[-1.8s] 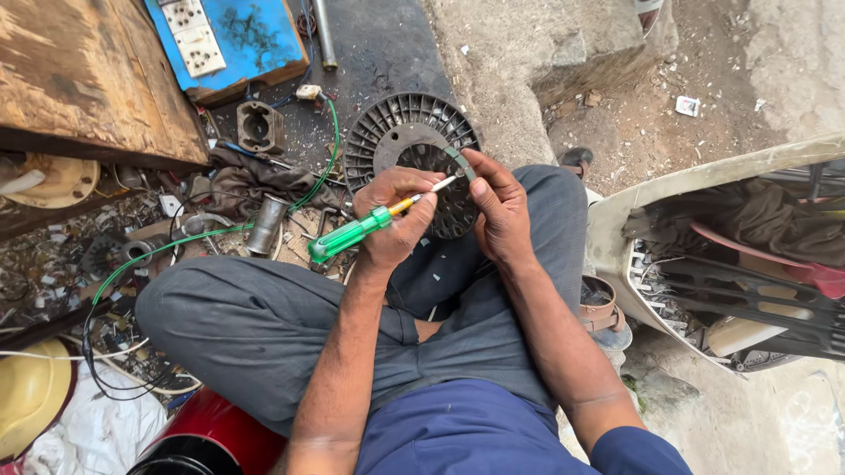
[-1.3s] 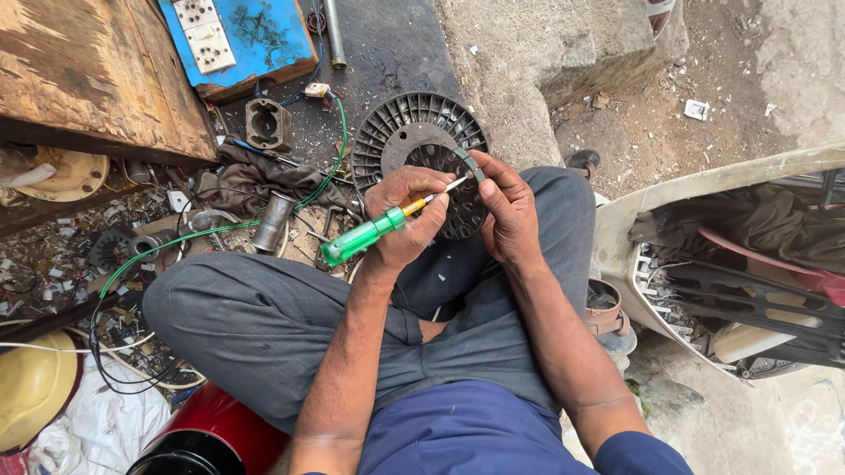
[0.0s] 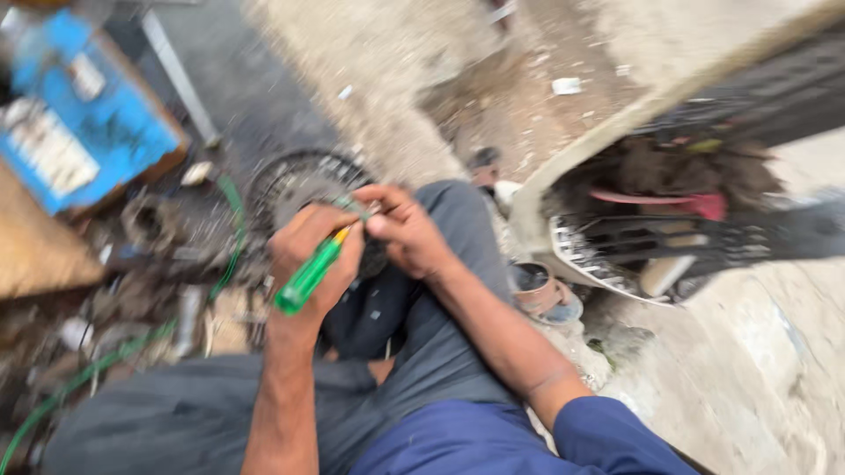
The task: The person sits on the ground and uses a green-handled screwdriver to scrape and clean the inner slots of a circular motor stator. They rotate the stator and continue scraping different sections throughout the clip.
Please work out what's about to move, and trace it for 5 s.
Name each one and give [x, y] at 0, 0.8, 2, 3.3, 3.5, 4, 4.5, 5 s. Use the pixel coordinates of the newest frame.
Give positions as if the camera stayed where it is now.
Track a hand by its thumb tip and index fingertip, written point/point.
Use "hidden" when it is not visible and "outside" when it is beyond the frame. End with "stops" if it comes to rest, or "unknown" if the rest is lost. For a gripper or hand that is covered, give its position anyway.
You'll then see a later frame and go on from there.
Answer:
green-handled screwdriver: [321, 259] [271, 247] [290, 273] [299, 277] [292, 288] [301, 281] [270, 273] [304, 268]
round slotted metal motor stator: [354, 237] [328, 230] [344, 232] [336, 229] [337, 224] [332, 222] stops
left hand: [354, 227]/[349, 222] [314, 205]/[309, 194] [346, 242]/[341, 234] [310, 233]/[302, 215] [309, 243]/[299, 226] [331, 252]/[330, 244] [322, 246]/[327, 238] [336, 231]/[331, 224]
right hand: [370, 222]/[358, 195] [343, 216]/[336, 190] [384, 234]/[372, 206] [375, 260]/[364, 205] [369, 253]/[363, 203] [370, 254]/[361, 206] [370, 254]/[360, 207] [374, 249]/[367, 207]

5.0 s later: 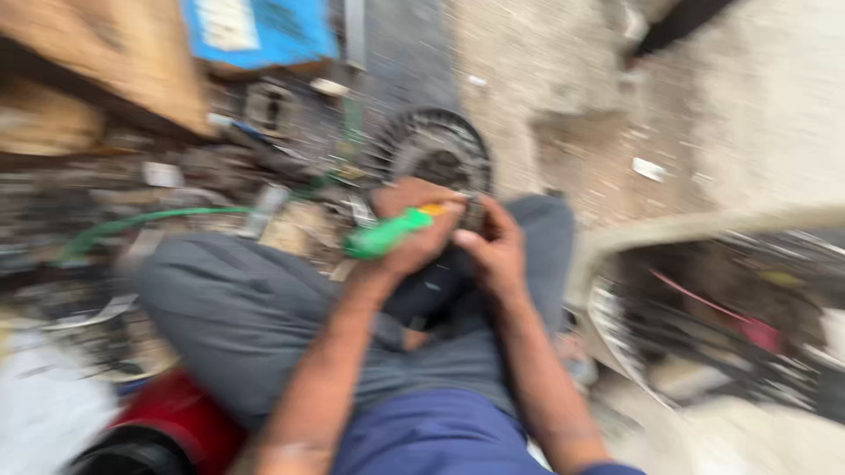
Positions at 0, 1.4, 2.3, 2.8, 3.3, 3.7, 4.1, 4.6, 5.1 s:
green-handled screwdriver: [411, 222] [399, 221] [402, 234] [318, 207] [372, 219] [351, 203] [361, 200] [375, 225] [356, 215]
round slotted metal motor stator: [438, 190] [429, 179] [413, 181] [413, 193] [414, 179] [416, 186] [438, 188] stops
left hand: [455, 203]/[455, 195] [443, 200]/[443, 191] [432, 197]/[431, 186] [365, 184]/[373, 177] [414, 203]/[418, 200] [376, 176]/[378, 164] [391, 178]/[401, 163] [410, 204]/[403, 207] [397, 200]/[395, 200]
right hand: [459, 235]/[469, 194] [450, 223]/[451, 202] [446, 217]/[456, 205] [436, 219]/[442, 203] [428, 229]/[437, 198] [415, 231]/[419, 206] [461, 217]/[464, 192] [463, 216]/[459, 195] [463, 211]/[454, 195]

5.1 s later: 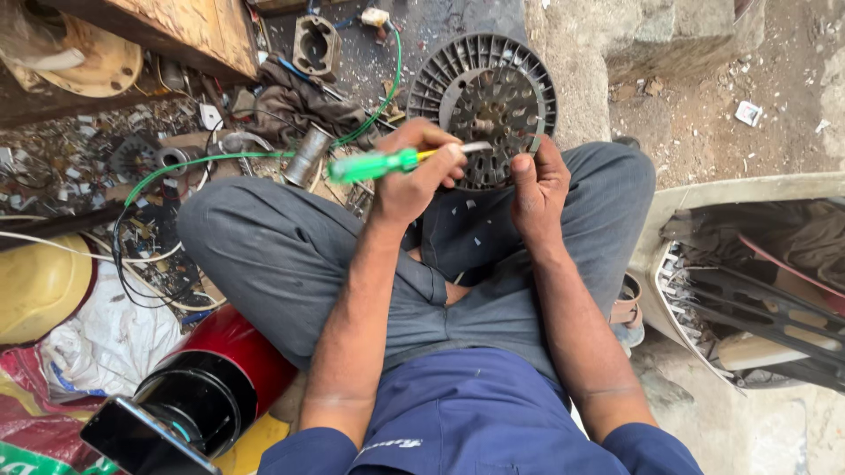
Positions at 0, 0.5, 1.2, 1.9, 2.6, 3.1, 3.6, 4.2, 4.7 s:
green-handled screwdriver: [403, 160] [396, 139] [452, 167] [432, 152] [443, 171] [446, 185] [450, 177] [436, 174] [441, 180]
round slotted metal motor stator: [494, 125] [490, 125] [504, 126] [512, 110] stops
left hand: [447, 143]/[445, 144] [435, 112]/[435, 105] [484, 133]/[477, 123] [474, 136]/[475, 135] [481, 151]/[479, 151] [480, 154]/[477, 152] [491, 148]/[487, 144] [484, 167]/[482, 165] [490, 168]/[485, 168]
right hand: [521, 157]/[512, 138] [508, 170]/[518, 134] [503, 186]/[516, 145] [546, 145]/[546, 116] [535, 148]/[531, 123] [555, 140]/[533, 121] [566, 134]/[551, 112] [563, 140]/[535, 129] [545, 141]/[531, 130]

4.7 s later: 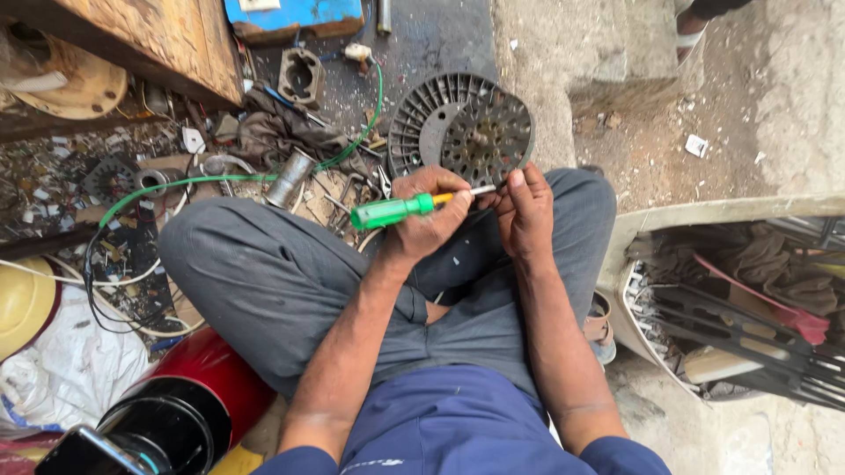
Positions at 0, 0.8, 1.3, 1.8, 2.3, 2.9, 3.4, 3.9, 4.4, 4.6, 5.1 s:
green-handled screwdriver: [420, 205] [395, 183] [423, 192] [402, 184] [412, 179] [517, 178] [466, 222] [439, 157] [428, 156] [417, 161] [407, 151]
round slotted metal motor stator: [486, 141] [484, 141] [482, 139] [479, 143] [475, 145] [467, 136] [468, 130] [472, 126] [471, 138] stops
left hand: [466, 194]/[462, 194] [442, 162]/[442, 160] [455, 173]/[455, 170] [441, 165]/[440, 160] [461, 165]/[461, 155] [512, 169]/[514, 158] [475, 192]/[474, 184] [465, 134]/[454, 126] [461, 137]/[452, 134] [462, 148]/[450, 146] [441, 132]/[432, 109]
right hand: [516, 170]/[503, 159] [522, 170]/[509, 146] [512, 172]/[505, 146] [502, 170]/[502, 140] [469, 194]/[505, 152] [454, 199]/[468, 166] [463, 174]/[499, 131] [464, 177]/[496, 133] [469, 183]/[485, 167] [467, 186]/[488, 169] [446, 190]/[471, 152]

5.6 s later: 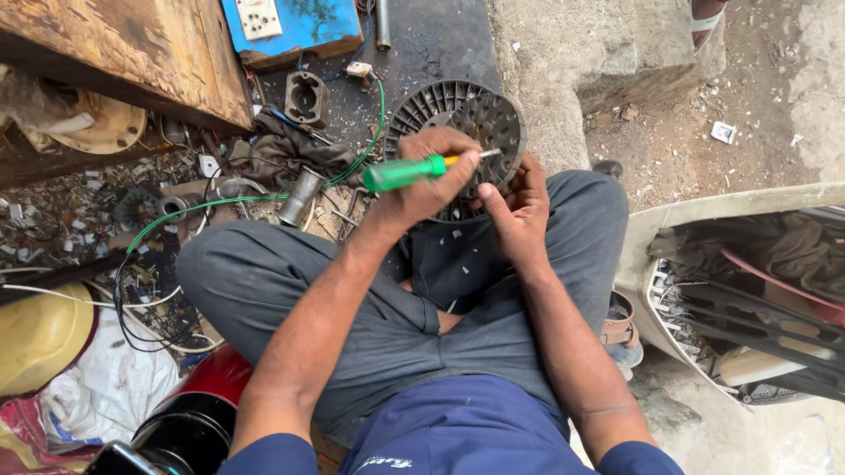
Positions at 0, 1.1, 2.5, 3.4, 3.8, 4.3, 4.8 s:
green-handled screwdriver: [430, 166] [407, 172] [411, 174] [446, 193] [442, 189] [441, 192] [438, 182]
left hand: [475, 158]/[476, 151] [450, 161]/[453, 159] [451, 164]/[450, 163] [469, 162]/[468, 158] stops
right hand: [484, 190]/[509, 148] [487, 190]/[499, 155] [483, 190]/[495, 158] [479, 187]/[485, 157] [478, 185]/[488, 153] [479, 183]/[485, 152] [475, 181]/[481, 156]

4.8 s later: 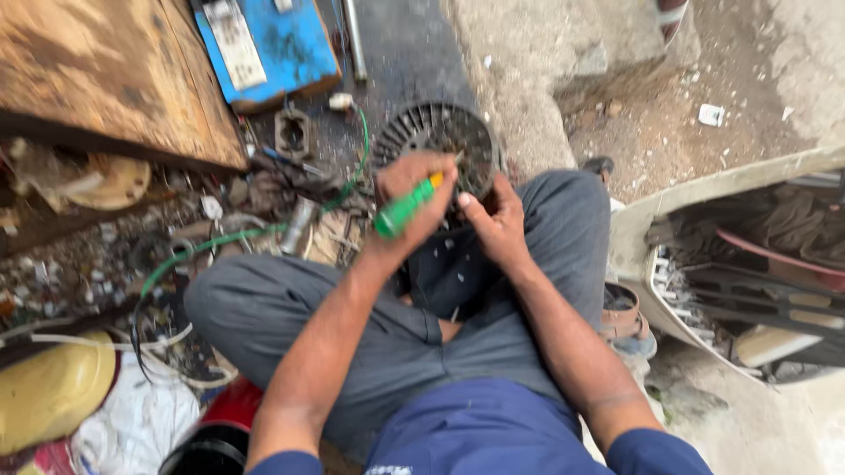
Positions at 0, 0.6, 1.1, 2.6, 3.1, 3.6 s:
green-handled screwdriver: [419, 197] [410, 205] [401, 201] [325, 132] [329, 170] [329, 186]
round slotted metal motor stator: [457, 158] [453, 157] [447, 152] [458, 154] [466, 153] [473, 143]
left hand: [454, 173]/[449, 167] [441, 178]/[436, 173] [445, 182]/[438, 175] [360, 131]/[326, 147] [331, 176]/[332, 174] [405, 134]/[382, 114]
right hand: [458, 192]/[462, 167] [458, 200]/[461, 167] [451, 190]/[455, 173] [463, 160]/[472, 154] [486, 162]/[482, 144] [495, 147]/[490, 137]

